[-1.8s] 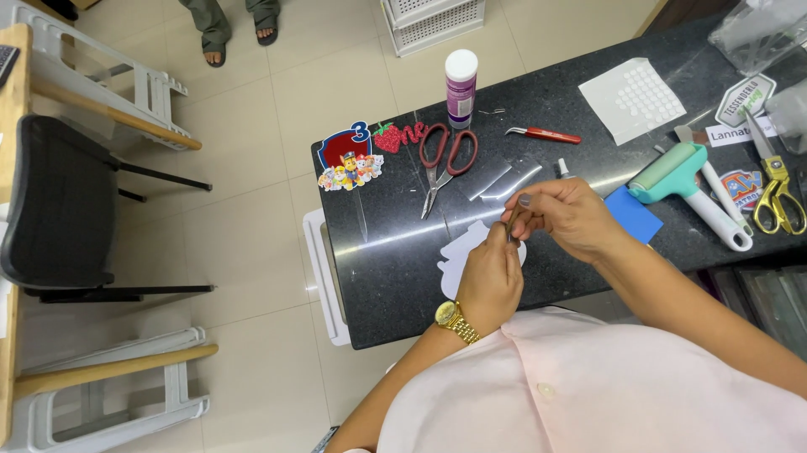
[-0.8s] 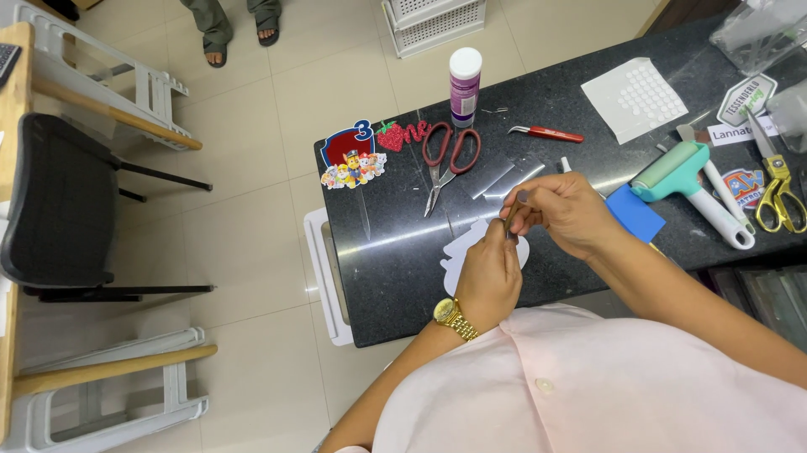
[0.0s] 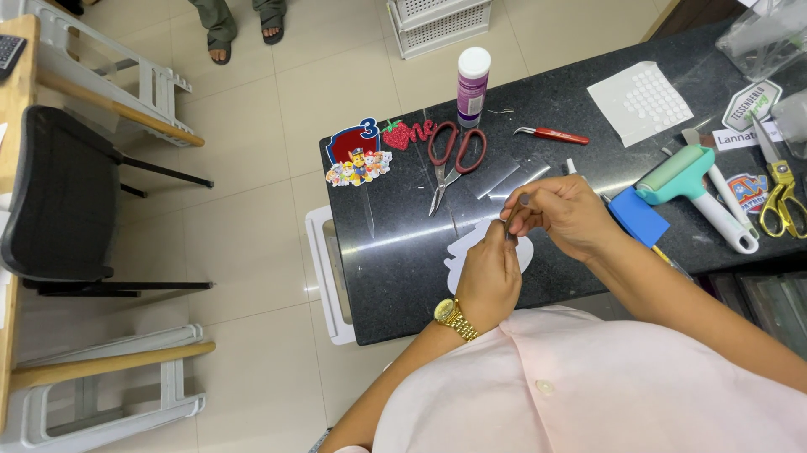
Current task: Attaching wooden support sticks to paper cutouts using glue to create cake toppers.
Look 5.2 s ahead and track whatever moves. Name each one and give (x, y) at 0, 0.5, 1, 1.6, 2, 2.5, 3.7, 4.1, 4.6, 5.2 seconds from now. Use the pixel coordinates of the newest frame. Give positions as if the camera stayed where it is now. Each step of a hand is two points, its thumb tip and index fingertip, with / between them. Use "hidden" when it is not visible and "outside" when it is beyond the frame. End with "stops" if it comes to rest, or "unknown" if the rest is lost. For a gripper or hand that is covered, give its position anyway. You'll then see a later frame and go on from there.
clear acrylic support stick: (509, 221) (509, 222) (501, 220) (500, 222) (496, 221) (487, 221) (406, 252) (489, 222) stops
brown backing paper strip: hidden hidden hidden hidden hidden (491, 188) (603, 214) hidden hidden hidden
left hand: (504, 241)/(512, 244) (502, 242)/(509, 246) (499, 235)/(509, 245) (496, 241)/(503, 241) (492, 237)/(504, 239) (487, 227)/(498, 229) (392, 183)/(408, 179) (487, 224)/(513, 230) (485, 223)/(507, 232) (484, 223)/(504, 236)
right hand: (522, 202)/(508, 203) (519, 208)/(503, 200) (513, 195)/(508, 194) (510, 188)/(513, 194) (508, 192)/(516, 198) (492, 200)/(490, 187) (609, 216)/(613, 217) (517, 194)/(508, 197) (502, 198)/(490, 191) (501, 195)/(490, 189)

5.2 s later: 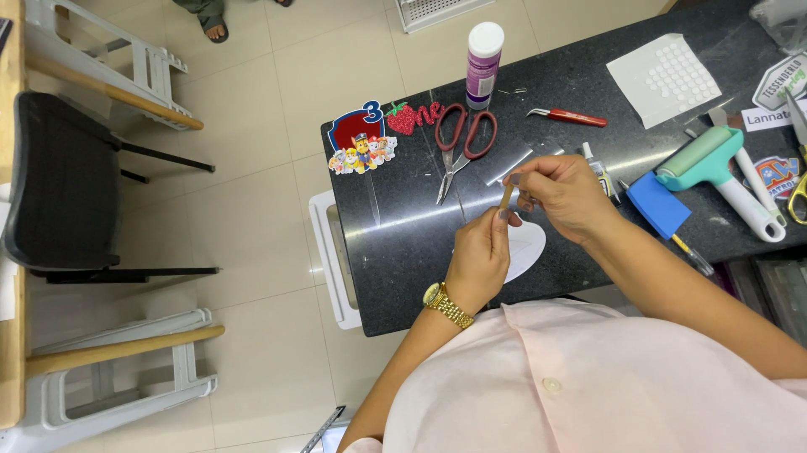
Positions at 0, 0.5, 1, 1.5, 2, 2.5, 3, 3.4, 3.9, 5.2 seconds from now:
right hand: (513, 184)/(502, 177) (514, 185)/(504, 177) (512, 185)/(504, 179) (510, 184)/(503, 180) (511, 187)/(502, 179) (515, 195)/(504, 185) (518, 190)/(507, 184) (524, 193)/(515, 186) (521, 200)/(513, 189) (518, 179)/(527, 194)

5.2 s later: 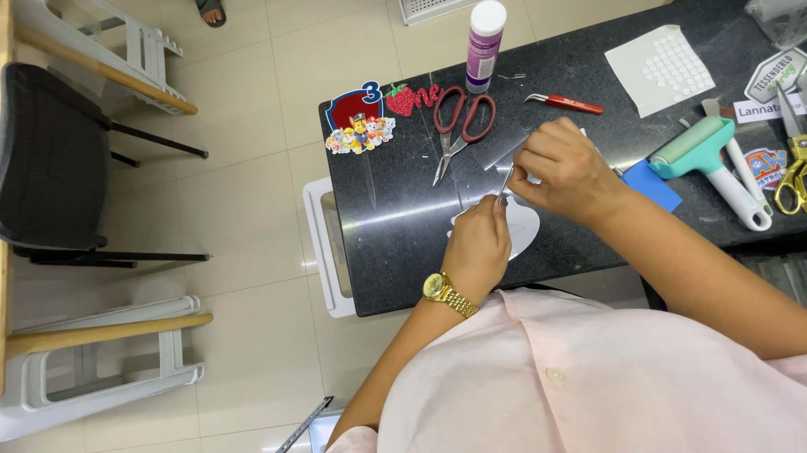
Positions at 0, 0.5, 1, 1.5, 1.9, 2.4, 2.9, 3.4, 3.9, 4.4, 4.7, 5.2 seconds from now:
clear acrylic support stick: (501, 195) (493, 184) (500, 183) (480, 184) (431, 180) (410, 174) (446, 168) (518, 190) (527, 200) (491, 194) (470, 190) (519, 198)
brown backing paper strip: (503, 189) (494, 176) (501, 175) (481, 265) (485, 235) (542, 246) (743, 258) (565, 180) (451, 220) (417, 232) hidden hidden
left hand: (498, 201)/(502, 207) (487, 190)/(509, 195) (496, 190)/(516, 192) (479, 178)/(495, 181) (427, 162)/(443, 169) (392, 152)/(409, 154) (443, 159)/(434, 153) (501, 168)/(515, 175) (455, 187)/(476, 185) (407, 206)/(429, 209) (349, 213)/(370, 227) (319, 242)/(323, 233)
right hand: (517, 157)/(524, 171) (511, 175)/(510, 172) (509, 153)/(512, 154) (496, 215)/(510, 215) (528, 273)/(537, 273) (619, 290)/(625, 292) (742, 239)/(751, 254) (547, 189)/(548, 186) (454, 219)/(456, 226) (425, 247)/(429, 231) (468, 205)/(450, 193) (557, 214)/(537, 201)

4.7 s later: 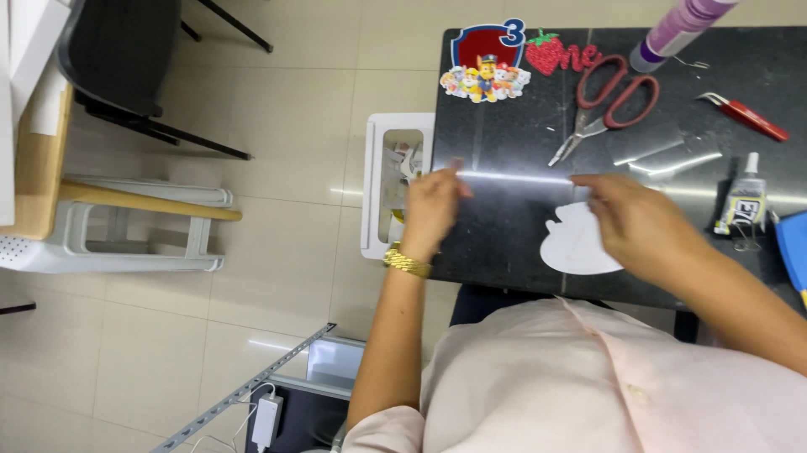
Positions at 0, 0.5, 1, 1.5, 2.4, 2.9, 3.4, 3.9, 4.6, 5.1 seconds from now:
clear acrylic support stick: (605, 189) (639, 210) (668, 243) (670, 253) (632, 291) (603, 292) (603, 289) (600, 289) (603, 287) (640, 266)
white Happy Birthday cutout: (583, 239) (583, 239) (583, 239) (583, 239) (614, 229) (619, 228) (615, 227) (613, 228) (616, 226) (606, 232)
left hand: (450, 170)/(467, 192) (382, 184)/(387, 175) (376, 167)/(380, 177) (387, 175)/(393, 175) (582, 252)/(575, 250) (594, 257)/(586, 249) (590, 257)/(590, 243) (584, 256)/(602, 248) (615, 262)/(603, 248) (535, 190)/(533, 182)
right hand: (597, 205)/(575, 184) (682, 243)/(662, 222) (696, 266)/(675, 244) (690, 271)/(668, 249) (639, 321)/(634, 308) (617, 322)/(613, 315) (619, 322)/(616, 312) (614, 322)/(612, 311) (609, 327)/(622, 311) (663, 302)/(659, 285)

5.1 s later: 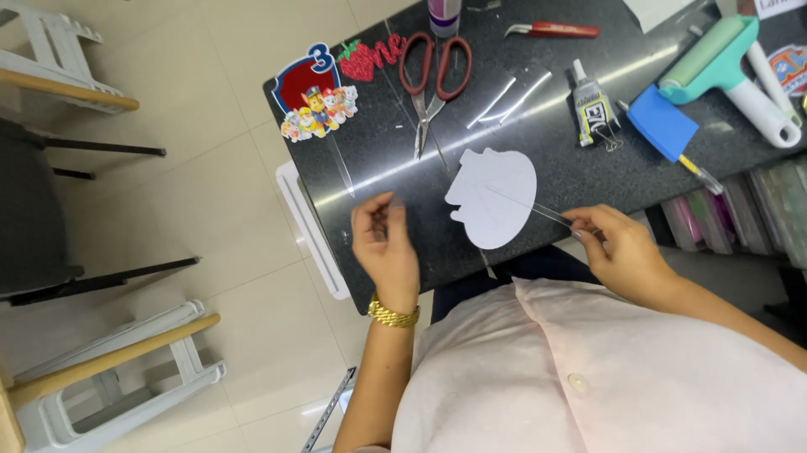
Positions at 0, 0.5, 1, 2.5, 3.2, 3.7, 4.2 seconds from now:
clear acrylic support stick: (540, 210) (476, 205) (442, 216) (395, 250) (371, 232) (377, 224) (377, 224)
white Happy Birthday cutout: (494, 196) (458, 122) (416, 128) (367, 193) (345, 174) stops
left hand: (398, 202)/(393, 197) (462, 180)/(433, 164) (431, 163)/(424, 165) (380, 213)/(374, 219) (374, 230)/(324, 226) (376, 226)/(344, 220) (453, 160)/(462, 173)
right hand: (577, 232)/(565, 218) (506, 209)/(490, 197) (465, 214)/(451, 201) (420, 180)/(410, 155) (387, 166)/(382, 144) (488, 88)/(481, 80) (631, 54)/(635, 50)

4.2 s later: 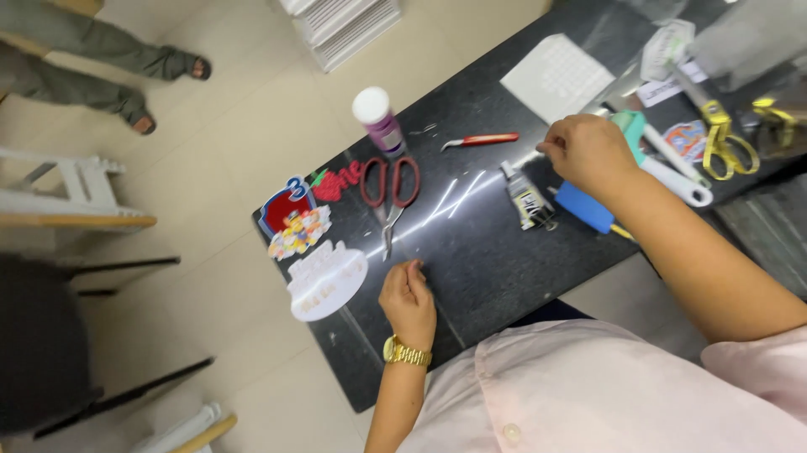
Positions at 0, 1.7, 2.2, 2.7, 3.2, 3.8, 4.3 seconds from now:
hexagonal Tessenderlo cutout: hidden hidden hidden hidden (490, 173) (456, 188) (456, 188)
gold-handled scissors: (716, 123) (716, 123) (716, 123) (716, 123) (716, 123) (716, 123) (665, 41)
short clear plastic strip: (443, 200) (444, 224) (447, 230) (452, 253) (458, 252) (458, 263) (457, 266)
short clear plastic strip: (465, 194) (466, 222) (468, 231) (476, 261) (481, 262) (481, 270) (479, 271)
left hand: (412, 261)/(422, 270) (445, 254)/(428, 222) (444, 261)/(430, 224) (448, 281)/(434, 238) (461, 282)/(450, 253) (461, 292)/(450, 256) (463, 291)/(450, 253)

